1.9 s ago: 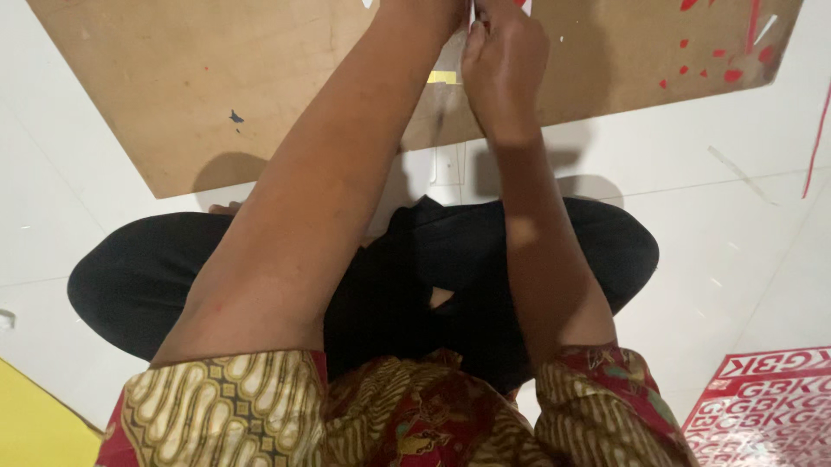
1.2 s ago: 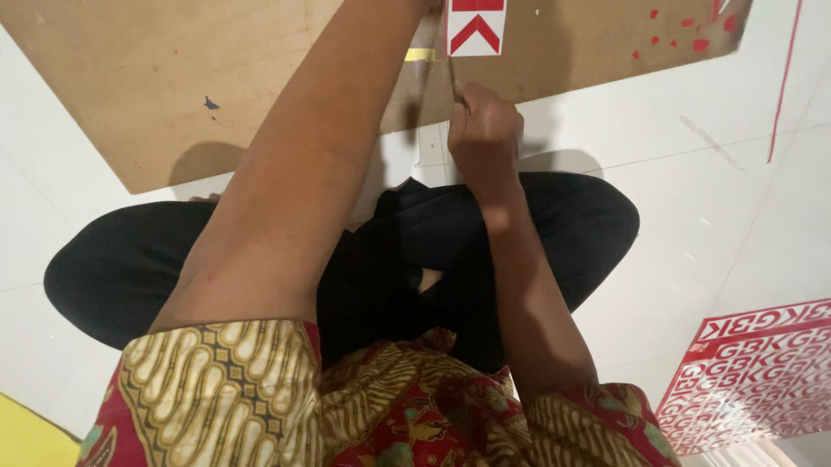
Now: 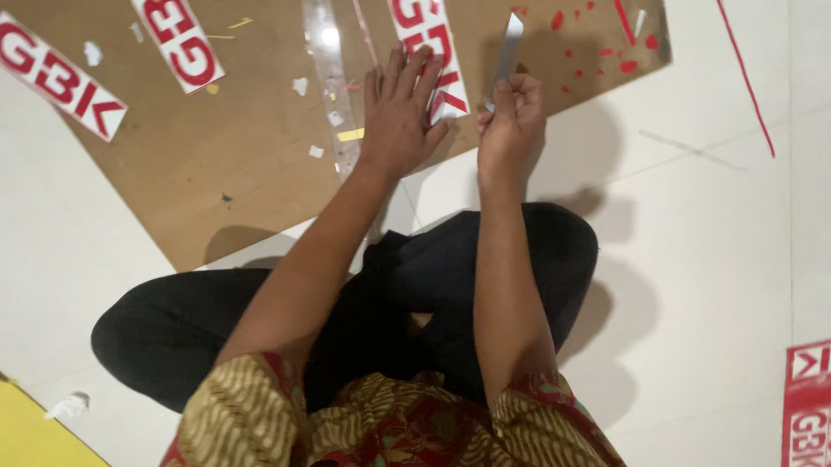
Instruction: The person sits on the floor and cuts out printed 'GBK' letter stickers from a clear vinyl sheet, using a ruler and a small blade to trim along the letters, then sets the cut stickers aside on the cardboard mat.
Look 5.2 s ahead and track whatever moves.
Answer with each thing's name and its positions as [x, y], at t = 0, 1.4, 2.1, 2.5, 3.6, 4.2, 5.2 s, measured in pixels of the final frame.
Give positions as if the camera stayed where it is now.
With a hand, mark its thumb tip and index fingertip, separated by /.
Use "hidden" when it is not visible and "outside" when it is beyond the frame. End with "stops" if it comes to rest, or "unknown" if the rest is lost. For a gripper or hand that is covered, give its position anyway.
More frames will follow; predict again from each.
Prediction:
small metal cutter blade: [508, 54] [386, 178] [440, 75] [431, 83] [456, 83] [421, 86] [388, 59]
red and white GBK sticker: [428, 45] [306, 236] outside outside outside hidden hidden
red and white GBK sticker: [58, 78] [58, 78] [58, 78] [58, 78] [35, 85] [24, 42] [408, 73]
left hand: [450, 133]/[437, 68] [347, 286]/[307, 256] outside outside [64, 80]/outside [8, 41]/outside [351, 169]/[320, 132]
right hand: [500, 82]/[499, 85] [388, 195]/[373, 182] [448, 95]/[444, 95] [439, 109]/[437, 105] [463, 102]/[462, 103] [424, 105]/[424, 104] [407, 75]/[409, 75]

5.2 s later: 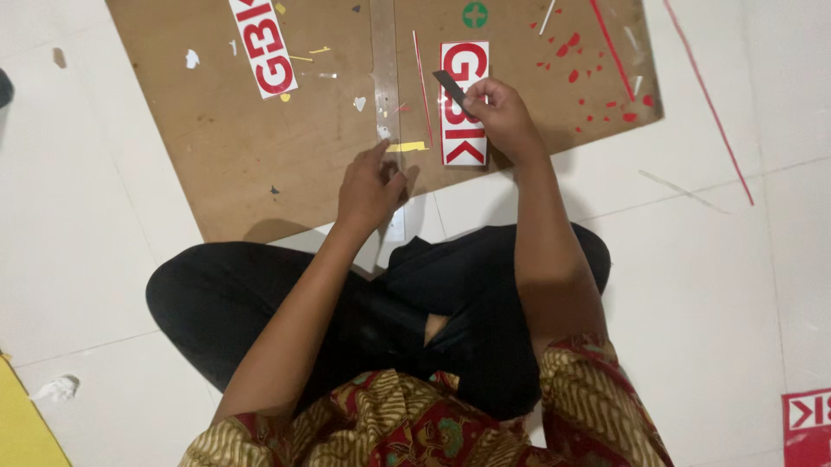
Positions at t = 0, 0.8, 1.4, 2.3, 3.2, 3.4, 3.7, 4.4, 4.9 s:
small metal cutter blade: [452, 90] [538, 45] [421, 124] [407, 121] stops
clear plastic ruler: [387, 104] [387, 104] [383, 142] [388, 141] [395, 140] stops
red and white GBK sticker: [465, 104] [523, 67] [433, 91] [403, 91] [406, 83] [407, 76] stops
left hand: [407, 174]/[384, 141] [464, 155]/[458, 118] [387, 154]/[366, 141] [384, 132]/[387, 125] [397, 135]/[383, 86] [397, 130]/[380, 77] [395, 138]/[381, 74] [389, 145]/[382, 82] [386, 145]/[384, 82]
right hand: [466, 103]/[467, 104] [536, 62]/[538, 62] [440, 122]/[441, 118] [426, 120]/[428, 116] stops

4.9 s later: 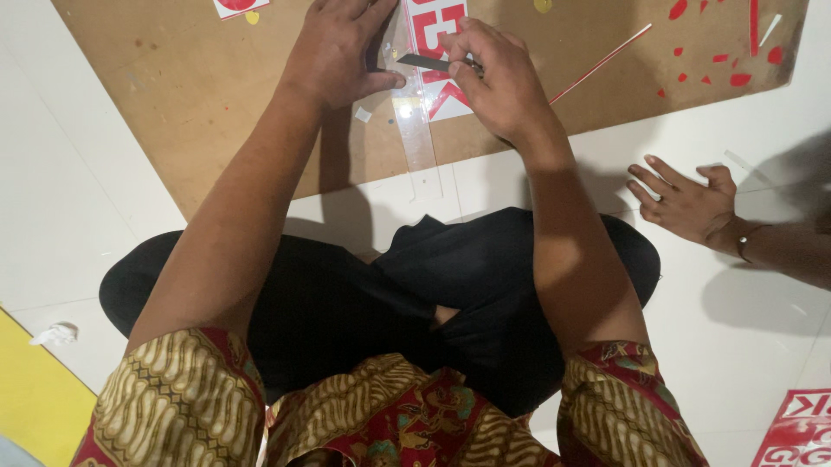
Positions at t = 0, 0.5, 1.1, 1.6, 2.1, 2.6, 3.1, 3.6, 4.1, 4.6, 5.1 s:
small metal cutter blade: [427, 62] [427, 62] [425, 62] [426, 63] [425, 62] [425, 61] [426, 59] [424, 57] [454, 50] [482, 44] outside
clear plastic ruler: [409, 84] [407, 88] [406, 93] [406, 95] [405, 95] [406, 94] [403, 74] [405, 84] [410, 103] [414, 102] [418, 85]
right hand: [456, 65]/[461, 61] [456, 64]/[463, 62] [456, 66]/[461, 60] [454, 66]/[461, 60] [454, 65]/[462, 61] [455, 65]/[463, 62] [453, 62]/[457, 57] [455, 57]/[458, 54] [510, 5]/[512, 24] [486, 27]/[481, 17] outside

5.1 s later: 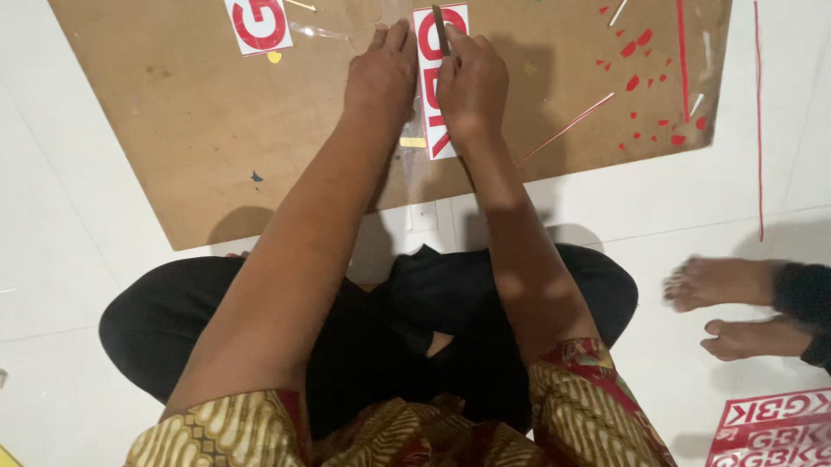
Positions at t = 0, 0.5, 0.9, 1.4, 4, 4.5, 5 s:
small metal cutter blade: [441, 31] [426, 34] [424, 35] [424, 36] [438, 159] [445, 190] [503, 116]
clear plastic ruler: [415, 130] [417, 134] [417, 137] [416, 138] hidden hidden [383, 151]
right hand: [451, 61]/[446, 30] [439, 58]/[431, 26] [435, 56]/[429, 26] [430, 55]/[429, 27] [447, 175]/[441, 150] [458, 209]/[451, 195] [523, 137]/[522, 137]

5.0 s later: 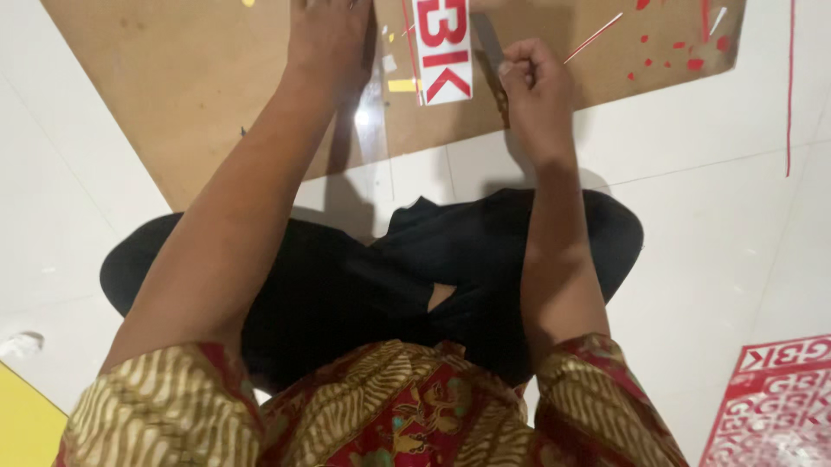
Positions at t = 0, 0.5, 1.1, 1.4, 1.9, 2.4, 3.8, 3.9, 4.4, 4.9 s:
small metal cutter blade: [490, 45] [494, 31] [499, 22] [499, 18] [501, 8] outside [458, 167] [453, 176] [524, 133] [469, 95]
clear plastic ruler: [370, 97] [350, 36] stops
red and white GBK sticker: [441, 32] [441, 32] [441, 32] [441, 32] [479, 43] [497, 88] [448, 296] [435, 310] [394, 264] [322, 201]
left hand: [353, 58]/outside [446, 184]/[443, 178] [462, 117]/[431, 52] [472, 185]/[474, 168] [464, 150]/[451, 92] [458, 152]/[440, 84] [349, 196]/[387, 166] [361, 197]/[393, 165] [371, 187]/[383, 162] [320, 149]/[333, 127]
right hand: [512, 68]/[511, 68] [503, 50]/[506, 48] [510, 40]/[507, 41] [509, 38]/[507, 41] [515, 24]/[506, 37] [526, 6]/[517, 19] [480, 177]/[477, 176] [472, 186]/[471, 185] [530, 158]/[516, 146] [477, 103]/[472, 110]

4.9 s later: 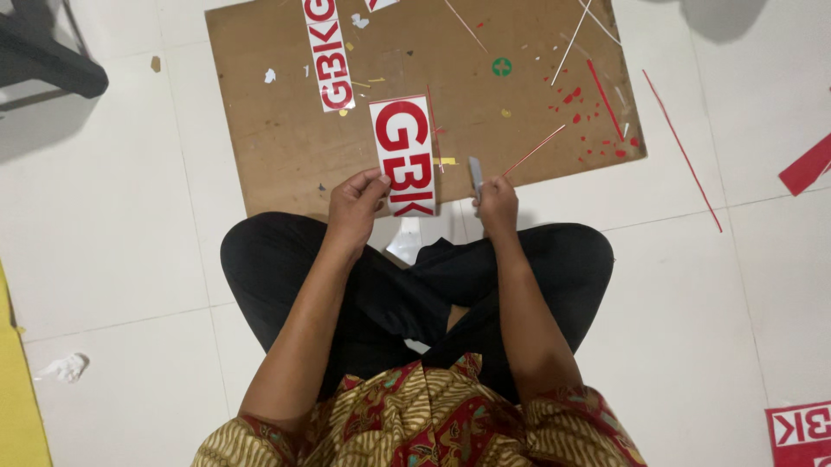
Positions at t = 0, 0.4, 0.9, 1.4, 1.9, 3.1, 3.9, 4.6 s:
small metal cutter blade: [476, 178] [442, 196] [426, 195] [437, 188] [470, 176] [430, 152] [464, 150] [432, 148]
clear plastic ruler: [406, 233] [406, 233] [406, 233] [406, 233] [413, 145] [306, 117] [386, 141] [403, 129]
red and white GBK sticker: [404, 158] [355, 131] [344, 169] [356, 156] stops
left hand: [386, 180]/[393, 173] [322, 131]/[332, 139] [342, 163]/[336, 157] [420, 216]/[388, 192] [400, 182]/[396, 179] [326, 117]/[329, 112] [393, 168]/[381, 161] [377, 178]/[372, 165]
right hand: [482, 182]/[479, 187] [454, 199]/[457, 200] [433, 198]/[432, 202] [443, 189]/[441, 196] [476, 179]/[467, 179] [445, 152]/[444, 147] [476, 156]/[476, 160] [437, 150]/[439, 147]

